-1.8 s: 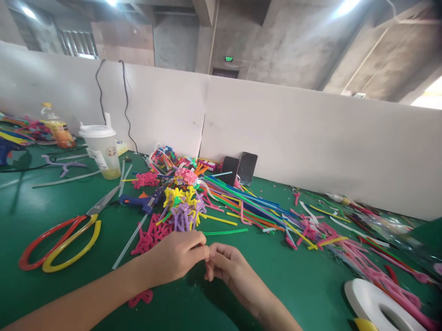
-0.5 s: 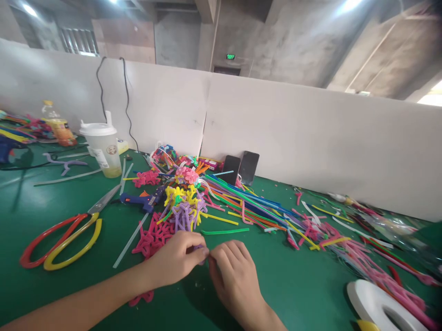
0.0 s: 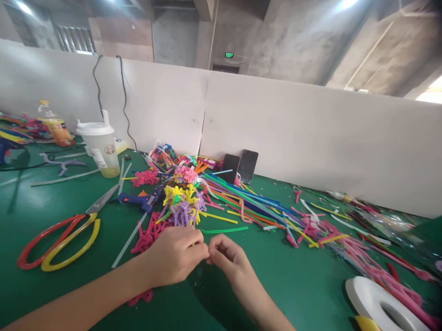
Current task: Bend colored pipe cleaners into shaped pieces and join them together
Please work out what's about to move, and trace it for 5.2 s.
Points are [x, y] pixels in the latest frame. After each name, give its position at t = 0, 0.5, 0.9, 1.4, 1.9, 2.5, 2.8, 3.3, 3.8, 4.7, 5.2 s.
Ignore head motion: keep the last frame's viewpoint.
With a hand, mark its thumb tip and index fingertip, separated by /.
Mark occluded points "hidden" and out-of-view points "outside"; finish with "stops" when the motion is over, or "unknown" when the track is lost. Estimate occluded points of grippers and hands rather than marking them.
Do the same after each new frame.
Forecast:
purple pipe cleaner: [198, 247] [197, 247] [203, 242] [209, 258] [214, 263] [216, 268] [213, 270] [205, 244] [184, 218] hidden hidden
green pipe cleaner: [224, 231] [224, 231] [224, 231] [224, 231] [224, 231] [224, 231] [224, 231] [224, 231] [214, 245] [208, 237] [208, 238]
left hand: [202, 250]/[201, 257] [208, 246]/[202, 263] [204, 233]/[204, 235] [209, 243]/[212, 242] [207, 247]/[210, 255] [205, 252]/[207, 260] [205, 252]/[209, 253] [199, 228]/[201, 229] [180, 204]/[190, 203] [201, 230]/[201, 236] [205, 234]/[205, 236]
right hand: [211, 246]/[210, 254] [217, 258]/[208, 267] [212, 243]/[213, 255] [213, 239]/[211, 251] [216, 241]/[216, 252] [212, 242]/[213, 254] [210, 244]/[209, 256] [225, 234]/[217, 238] [227, 239]/[222, 241] [212, 242]/[202, 256] [213, 241]/[205, 257]

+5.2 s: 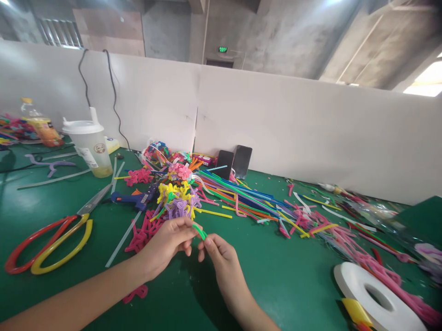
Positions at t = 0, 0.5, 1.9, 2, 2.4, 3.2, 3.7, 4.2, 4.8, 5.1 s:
green pipe cleaner: [201, 234] [203, 230] [206, 245] [209, 255] [195, 244] [199, 246] [202, 244] [201, 240] [198, 244] [197, 247]
left hand: [198, 229]/[199, 232] [200, 231]/[198, 238] [202, 240]/[203, 247] [202, 241]/[203, 250] [198, 242]/[199, 252] [202, 241]/[198, 252] [203, 240]/[200, 250] [201, 233]/[199, 243] [200, 237]/[194, 251] [200, 238]/[189, 250]
right hand: [206, 236]/[199, 251] [206, 237]/[198, 254] [207, 240]/[206, 259] [205, 241]/[205, 258] [203, 250]/[205, 261] [207, 252]/[203, 260] [207, 245]/[204, 251] [205, 240]/[202, 246] [204, 248]/[201, 251] [204, 247]/[203, 251]

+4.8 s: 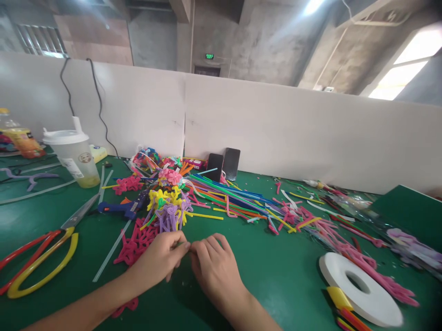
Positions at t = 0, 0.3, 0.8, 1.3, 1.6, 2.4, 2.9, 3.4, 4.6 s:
green pipe cleaner: [189, 248] [188, 252] [194, 247] [195, 258] [196, 258] [196, 257] [196, 250] [162, 208] [162, 208]
left hand: [191, 242]/[185, 256] [191, 242]/[181, 255] [192, 240]/[187, 251] [191, 242]/[191, 239] [191, 240]/[191, 245] [193, 249]/[195, 255] [187, 235]/[193, 237] [150, 199]/[165, 185] [178, 226]/[182, 214]
right hand: [195, 252]/[192, 255] [195, 250]/[194, 255] [198, 249]/[197, 255] [196, 244]/[196, 253] [198, 241]/[199, 252] [200, 238]/[201, 249] [205, 232]/[204, 240] [216, 230]/[211, 212] [224, 230]/[217, 230]

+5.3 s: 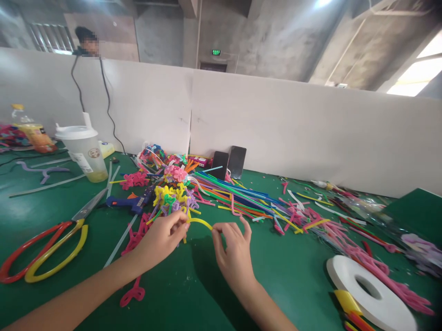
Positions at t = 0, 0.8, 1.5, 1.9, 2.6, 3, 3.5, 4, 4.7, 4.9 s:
yellow pipe cleaner: [200, 222] [196, 228] [195, 241] [197, 244] [197, 253] [189, 246] [189, 237] [199, 243] [194, 245] [193, 242]
left hand: [188, 224]/[190, 228] [197, 232]/[195, 233] [195, 236]/[191, 237] [199, 243]/[192, 241] [191, 251]/[194, 257] [193, 247]/[194, 256] [193, 238]/[192, 248] [191, 249]/[196, 255] [190, 243]/[196, 250] [191, 241]/[194, 249]
right hand: [216, 231]/[212, 235] [195, 240]/[193, 252] [202, 236]/[196, 247] [201, 243]/[193, 254] [198, 248]/[198, 257] [197, 251]/[199, 254] [200, 245]/[199, 255] [200, 242]/[198, 247] [200, 238]/[199, 248] [199, 240]/[198, 251]

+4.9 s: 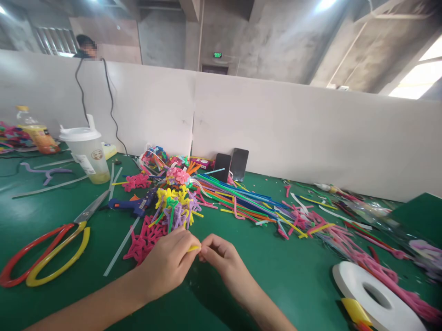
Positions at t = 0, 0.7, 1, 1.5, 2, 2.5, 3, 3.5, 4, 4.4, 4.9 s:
yellow pipe cleaner: [196, 247] [198, 240] [201, 262] [199, 257] [204, 261] [203, 251] [170, 195] hidden hidden hidden hidden
bunch of yellow and purple pipe cleaner shapes: [177, 205] [177, 205] [177, 205] [177, 205] [177, 205] [177, 205] [177, 205] [180, 207] [184, 205] [192, 204] [187, 203]
left hand: [194, 246]/[197, 254] [198, 236]/[198, 229] [198, 244]/[203, 244] [199, 243]/[203, 242] [198, 249]/[204, 254] [193, 236]/[200, 242] [165, 198]/[172, 191] [186, 230]/[189, 206] [172, 211]/[181, 199] [190, 199]/[196, 180] [151, 267]/[158, 238]
right hand: [202, 245]/[201, 256] [205, 246]/[204, 257] [205, 242]/[202, 249] [205, 241]/[203, 251] [206, 242]/[206, 253] [209, 238]/[202, 245] [213, 237]/[206, 243] [212, 239]/[205, 245] [213, 238]/[206, 245] [215, 240]/[207, 246] [211, 242]/[204, 249]

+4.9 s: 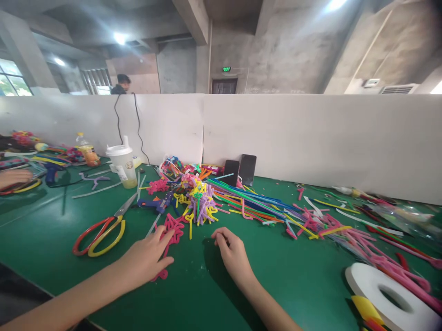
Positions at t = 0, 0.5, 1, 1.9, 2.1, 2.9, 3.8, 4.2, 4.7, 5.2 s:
bunch of yellow and purple pipe cleaner shapes: [198, 200] [198, 200] [198, 200] [219, 202] [217, 201] [217, 203] [219, 202] [215, 203] stops
bunch of pink pipe cleaner shapes: [171, 231] [181, 229] [192, 227] [215, 221] [207, 220] [214, 225] [217, 226] [217, 230] [216, 229] [218, 233]
left hand: [171, 250]/[176, 229] [192, 241]/[205, 226] [204, 232]/[205, 206] [217, 219]/[224, 209] [199, 199]/[201, 191] [200, 215]/[200, 206] [195, 214]/[204, 209] [215, 229]/[215, 226] [212, 223]/[212, 225] [214, 228]/[214, 227]
right hand: [219, 232]/[213, 239] [221, 231]/[215, 237] [221, 231]/[215, 236] [225, 230]/[218, 232] [229, 230]/[225, 216] [236, 229]/[227, 227] [228, 231]/[222, 218] [221, 236]/[215, 223] [226, 229]/[222, 226] [224, 223]/[220, 230]

